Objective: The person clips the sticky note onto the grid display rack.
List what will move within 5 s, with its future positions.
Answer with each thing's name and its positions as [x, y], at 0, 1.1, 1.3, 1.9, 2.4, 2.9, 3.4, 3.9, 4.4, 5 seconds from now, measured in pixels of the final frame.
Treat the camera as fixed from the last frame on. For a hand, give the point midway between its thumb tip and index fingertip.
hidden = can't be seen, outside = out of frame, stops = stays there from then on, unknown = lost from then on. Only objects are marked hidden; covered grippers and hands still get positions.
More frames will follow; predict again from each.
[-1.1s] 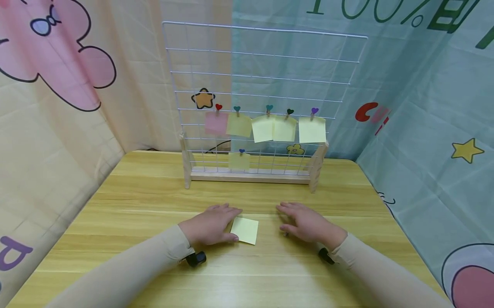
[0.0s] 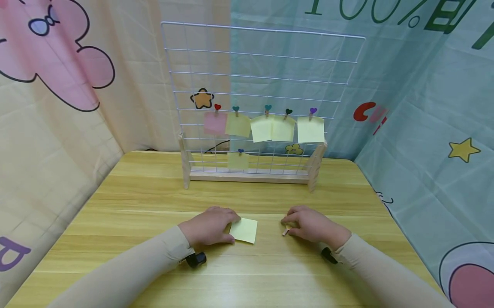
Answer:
pale yellow sticky note: [244, 230] [246, 224] [246, 223] [246, 223] [247, 221] [246, 213] [245, 207] [244, 197] [246, 185] [251, 171]
small wooden clothespin: [286, 231] [285, 230] [284, 227] [283, 226] [284, 224] [284, 212] [282, 202] [281, 192] [278, 181] [271, 169]
left hand: [235, 233] [233, 230] [234, 228] [235, 226] [237, 223] [239, 216] [237, 202] [239, 189] [241, 181] [244, 169]
right hand: [284, 230] [286, 231] [285, 230] [285, 227] [283, 226] [282, 214] [281, 202] [281, 194] [279, 183] [273, 169]

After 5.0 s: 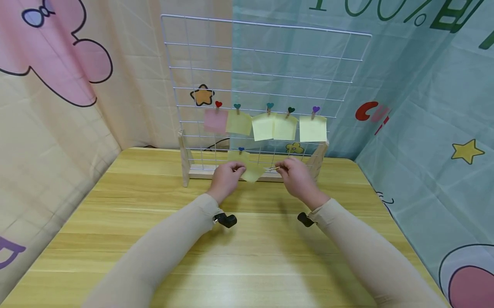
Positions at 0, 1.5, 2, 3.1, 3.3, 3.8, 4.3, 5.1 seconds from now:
pale yellow sticky note: [252, 170] [259, 163] stops
small wooden clothespin: [272, 169] [272, 156] [273, 153] [271, 153] [271, 153] stops
left hand: [244, 168] [252, 160] stops
right hand: [275, 168] [273, 156] [273, 153] [271, 152] [270, 152] [269, 152] stops

